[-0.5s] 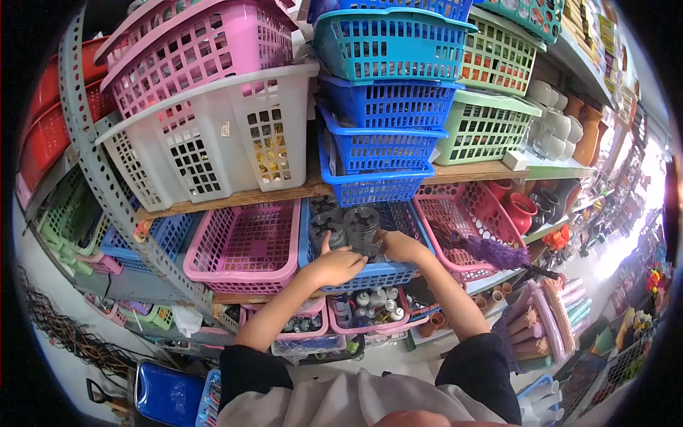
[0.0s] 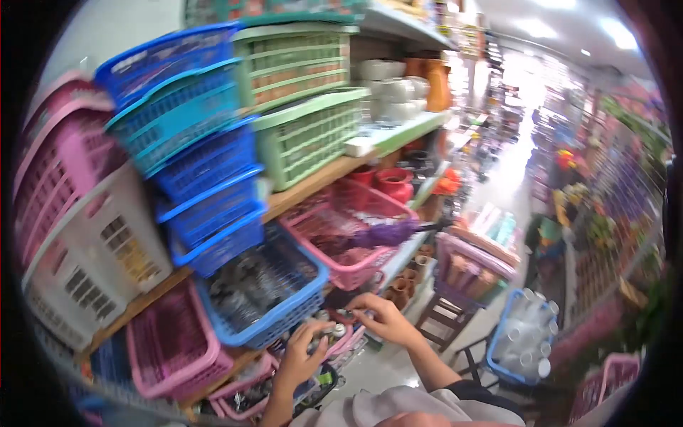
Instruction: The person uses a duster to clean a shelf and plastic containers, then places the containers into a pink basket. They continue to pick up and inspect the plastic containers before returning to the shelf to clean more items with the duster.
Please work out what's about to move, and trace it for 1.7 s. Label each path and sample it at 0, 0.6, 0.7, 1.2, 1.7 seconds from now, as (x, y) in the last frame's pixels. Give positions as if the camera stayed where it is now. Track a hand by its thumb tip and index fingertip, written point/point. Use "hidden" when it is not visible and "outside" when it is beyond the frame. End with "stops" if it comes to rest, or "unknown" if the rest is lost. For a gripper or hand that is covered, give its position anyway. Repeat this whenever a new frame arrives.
left hand: (327, 339)/(330, 326) (495, 396)/(499, 395) (514, 411)/(517, 411) unknown
right hand: (358, 315)/(354, 308) (517, 423)/(518, 414) outside unknown

